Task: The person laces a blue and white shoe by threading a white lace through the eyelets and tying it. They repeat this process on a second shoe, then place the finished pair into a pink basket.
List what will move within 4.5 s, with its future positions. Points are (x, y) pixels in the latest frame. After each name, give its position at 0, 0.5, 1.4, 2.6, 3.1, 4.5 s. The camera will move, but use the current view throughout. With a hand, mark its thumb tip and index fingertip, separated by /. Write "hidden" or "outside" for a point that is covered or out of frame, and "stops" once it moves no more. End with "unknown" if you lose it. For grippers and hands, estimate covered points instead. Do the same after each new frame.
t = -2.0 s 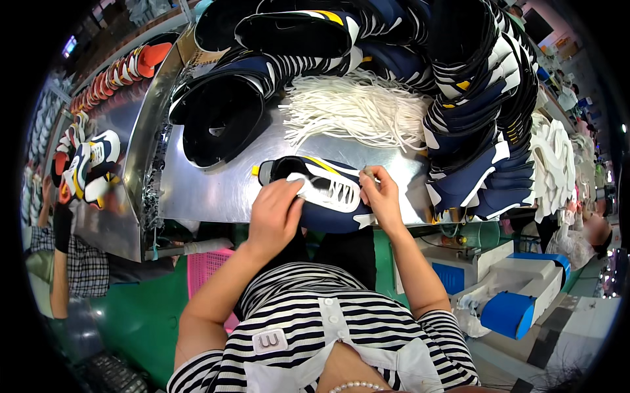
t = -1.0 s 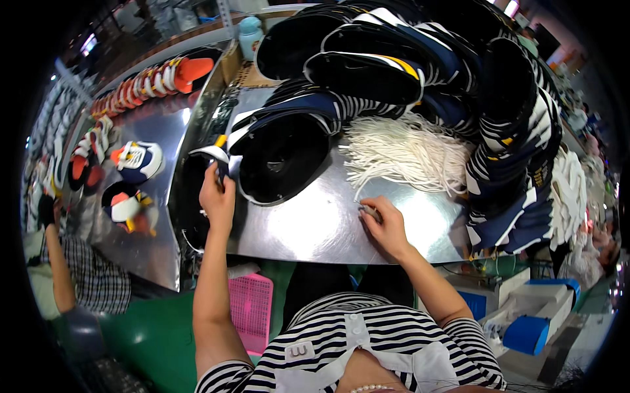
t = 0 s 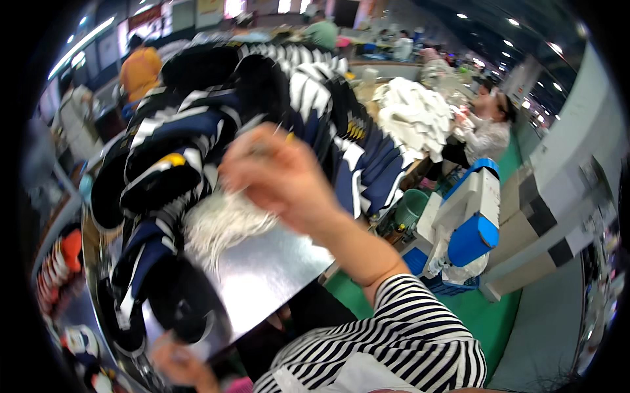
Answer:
navy and white shoe upper: (185, 303) (206, 311) (206, 288) (223, 321) (223, 297) (232, 328)
white shoelace: (222, 201) (359, 265) hidden hidden (242, 312) hidden
left hand: (174, 337)/(167, 331) (193, 366)/(181, 367) (160, 328)/(140, 320) (210, 311)/(216, 308) (223, 293)/(236, 290) (244, 308)/(235, 297)
right hand: (235, 167)/(233, 161) (330, 233)/(325, 224) (247, 319)/(245, 316) (227, 293)/(231, 291) (246, 282)/(242, 282) (243, 296)/(241, 289)

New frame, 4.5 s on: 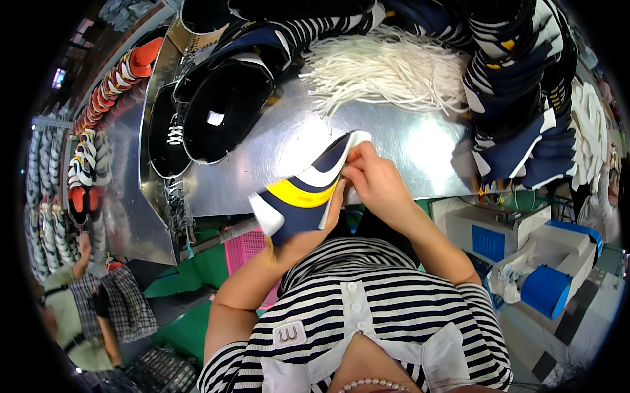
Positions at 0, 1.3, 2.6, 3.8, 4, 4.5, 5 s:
navy and white shoe upper: (305, 192) (291, 109) (314, 164) (316, 159) (317, 160) (321, 161) (346, 169)
white shoelace: hidden (335, 158) (345, 157) (343, 204) (342, 198) (343, 195) (242, 171)
small metal lacing hook: hidden (379, 242) (358, 179) (395, 157) (394, 158) (392, 154) (432, 160)
left hand: (340, 182)/(338, 164) (292, 141)/(284, 128) (341, 162)/(326, 167) (338, 179)/(334, 185) (336, 183)/(332, 184) (333, 161)/(327, 162) (142, 187)/(139, 184)
right hand: (347, 166)/(348, 157) (379, 248)/(384, 244) (359, 177)/(364, 176) (365, 166)/(387, 141) (365, 164)/(384, 145) (370, 159)/(379, 151) (414, 158)/(422, 159)

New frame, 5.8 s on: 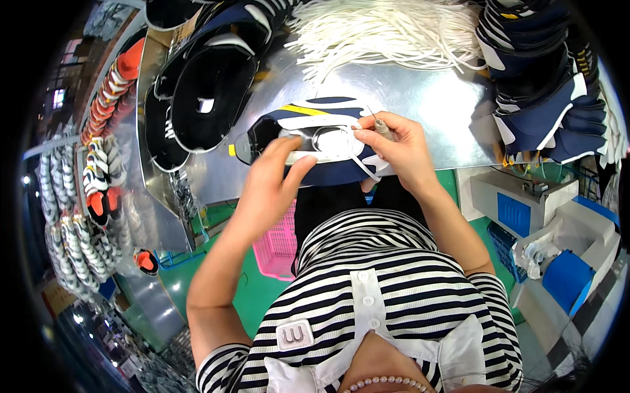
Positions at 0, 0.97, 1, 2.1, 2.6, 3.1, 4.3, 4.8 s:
navy and white shoe upper: (317, 140) (315, 149) (315, 149) (323, 149) (314, 143) (319, 137) (316, 148) (326, 153)
white shoelace: (352, 155) (353, 161) (354, 161) (349, 148) (350, 141) (342, 133) (333, 176) (349, 156)
small metal lacing hook: (381, 128) (373, 148) (373, 148) (358, 107) (354, 133) (349, 160) (330, 154) (391, 97)
left hand: (309, 154)/(304, 141) (332, 143)/(330, 137) (332, 143)/(330, 137) (244, 187)/(249, 158) (322, 164)/(317, 160) (322, 157)/(306, 146) (326, 181)/(321, 183) (331, 188)/(319, 170)
right hand: (358, 136)/(357, 126) (357, 148)/(360, 142) (356, 146)/(360, 140) (354, 114)/(359, 105) (367, 126)/(368, 110) (348, 163)/(350, 147) (338, 162)/(332, 153) (366, 105)/(362, 89)

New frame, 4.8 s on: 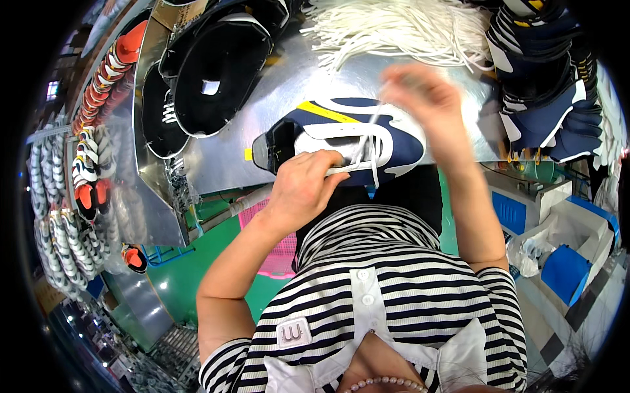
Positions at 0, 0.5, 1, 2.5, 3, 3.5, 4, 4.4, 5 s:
navy and white shoe upper: (340, 140) (318, 142) (323, 142) (341, 105) (337, 114) (331, 116) (337, 118) (336, 125) (322, 129)
white shoelace: (370, 142) (358, 151) (360, 158) (368, 118) (361, 118) (361, 108) (361, 114) (358, 140) (347, 150)
small metal lacing hook: (415, 86) (358, 115) (356, 140) (400, 139) (392, 123) (390, 113) (377, 143) (422, 154) (362, 128)
left hand: (342, 177)/(333, 157) (333, 138)/(310, 123) (333, 142)/(310, 125) (364, 148)/(356, 138) (346, 139)/(343, 122) (356, 139)/(342, 129) (358, 142)/(346, 134) (345, 154)/(343, 150) (341, 157)/(342, 154)
right hand: (390, 91)/(387, 76) (352, 124)/(354, 111) (356, 141)/(361, 125) (381, 138)/(382, 138) (375, 133)/(376, 124) (375, 114)/(381, 98) (379, 144)/(386, 139) (404, 148)/(412, 136) (351, 135)/(348, 124)

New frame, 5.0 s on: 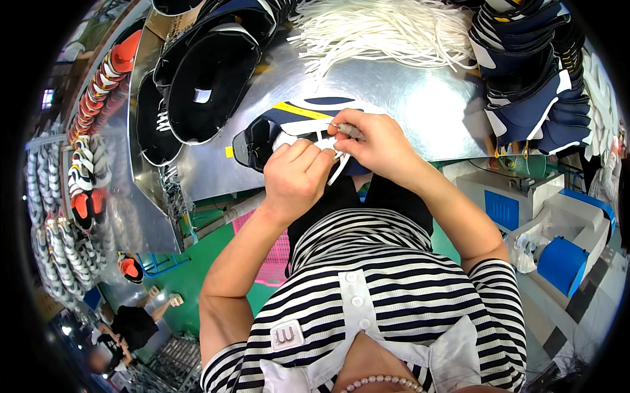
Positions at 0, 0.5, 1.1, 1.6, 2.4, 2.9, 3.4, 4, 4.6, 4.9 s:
navy and white shoe upper: (310, 133) (318, 137) (316, 143) (319, 139) (325, 136) (328, 127) (323, 125) (322, 126) (329, 125) (331, 137)
white shoelace: (335, 152) (346, 144) (345, 151) (328, 156) (333, 149) (347, 125) (342, 124) (342, 124) (346, 123) (356, 132)
small metal lacing hook: (348, 131) (371, 119) (365, 138) (359, 139) (350, 139) (347, 167) (360, 153) (365, 142) hidden hidden
left hand: (330, 160)/(330, 156) (333, 152)/(310, 121) (332, 141)/(306, 119) (319, 144)/(306, 124) (323, 147)/(301, 109) (323, 119)/(301, 101) (322, 160)/(316, 147) (330, 151)/(316, 140) (341, 162)/(339, 147) (340, 166)/(337, 149)
right hand: (338, 138)/(335, 127) (348, 126)/(347, 123) (356, 137)/(359, 132) (334, 142)/(338, 127) (344, 145)/(338, 128) (339, 175)/(334, 165) (339, 154)/(344, 152) (349, 145)/(355, 139) (345, 152)/(352, 151) (377, 129)/(376, 126)

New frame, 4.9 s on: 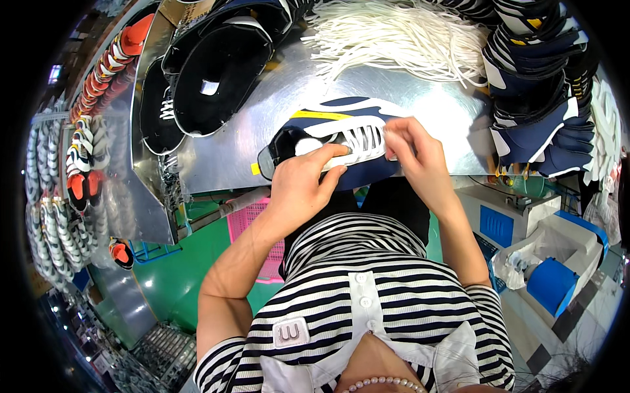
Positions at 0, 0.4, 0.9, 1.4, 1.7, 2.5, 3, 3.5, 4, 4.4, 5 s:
navy and white shoe upper: (337, 141) (339, 147) (256, 168) (159, 107) (168, 106) stops
navy and white shoe upper: (219, 81) (219, 81) (219, 81) (219, 81) (223, 73) (294, 132) (312, 146) (292, 139) (300, 128) (282, 131) (273, 131)
white shoelace: (362, 140) (364, 142) (296, 158) (199, 119) (168, 109) stops
white shoelace: hidden hidden hidden hidden hidden (505, 80) (357, 125) (345, 129) (330, 136) (313, 142) (308, 154)
small metal lacing hook: hidden hidden (349, 131) (387, 131) hidden hidden hidden hidden hidden (353, 128) (320, 130)
left hand: (343, 171)/(342, 154) (332, 184)/(327, 163) (243, 195)/(236, 174) (187, 83)/(185, 79) (197, 107)/(186, 104) (287, 133)/(273, 115) (324, 135)/(299, 130) (320, 120)/(338, 120) (327, 141)/(349, 133) (297, 126)/(318, 115) (291, 129)/(300, 115)
right hand: (384, 138)/(383, 134) (385, 116)/(384, 112) (344, 141)/(341, 133) (375, 131)/(374, 120) (358, 69)/(354, 63) (530, 89)/(542, 80) (360, 123)/(365, 128) (336, 105)/(338, 107) (350, 127)/(346, 124) (325, 132)/(325, 139) (323, 139)/(324, 123)

